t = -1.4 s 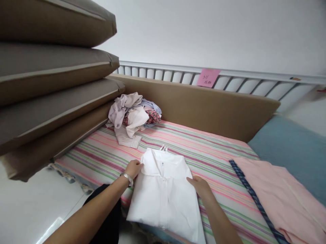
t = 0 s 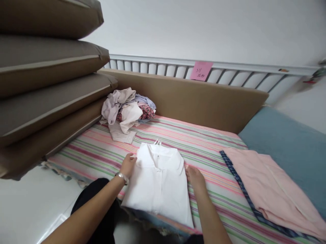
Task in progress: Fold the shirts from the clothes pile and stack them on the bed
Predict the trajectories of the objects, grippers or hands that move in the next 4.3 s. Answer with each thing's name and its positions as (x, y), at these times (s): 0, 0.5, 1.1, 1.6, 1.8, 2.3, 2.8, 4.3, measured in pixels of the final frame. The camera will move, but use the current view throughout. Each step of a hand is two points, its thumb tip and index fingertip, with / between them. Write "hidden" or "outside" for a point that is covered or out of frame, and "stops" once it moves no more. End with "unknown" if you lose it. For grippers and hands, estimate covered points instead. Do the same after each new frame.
left hand: (139, 158)/(138, 155) (149, 195)/(149, 178) (145, 196)/(147, 180) (128, 199)/(125, 203) (131, 200)/(128, 204) (124, 177)/(123, 175) (141, 152)/(138, 155) (154, 170)/(150, 157)

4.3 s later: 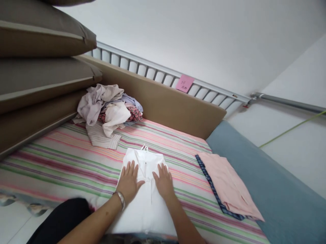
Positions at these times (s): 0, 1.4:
left hand: (144, 179)/(138, 164) (129, 211)/(123, 212)
right hand: (155, 173)/(159, 165) (154, 218)/(146, 207)

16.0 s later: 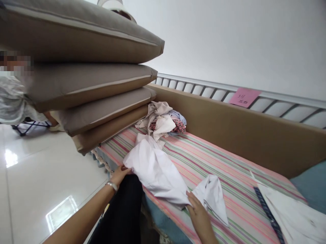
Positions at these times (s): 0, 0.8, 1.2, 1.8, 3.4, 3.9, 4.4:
pale lilac-white collared dress shirt: (160, 174) (160, 172) (159, 172) (173, 176) (220, 149) (282, 139) (225, 176)
left hand: (132, 166)/(128, 164) (132, 163)/(133, 156) (129, 161)/(137, 154) (141, 134)/(141, 138) (156, 95)/(154, 99) unknown
right hand: (188, 203)/(183, 197) (192, 198)/(192, 190) (181, 195)/(179, 189) (204, 175)/(199, 175) outside unknown

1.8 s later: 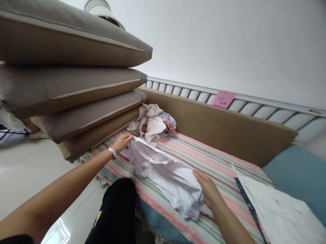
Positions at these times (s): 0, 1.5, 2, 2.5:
pale lilac-white collared dress shirt: (166, 175) (203, 146) (246, 134) (208, 170)
left hand: (133, 137)/(134, 141) (146, 99)/(143, 102) outside (179, 75)/(176, 78)
right hand: (192, 170)/(188, 172) (297, 137)/(288, 143) unknown

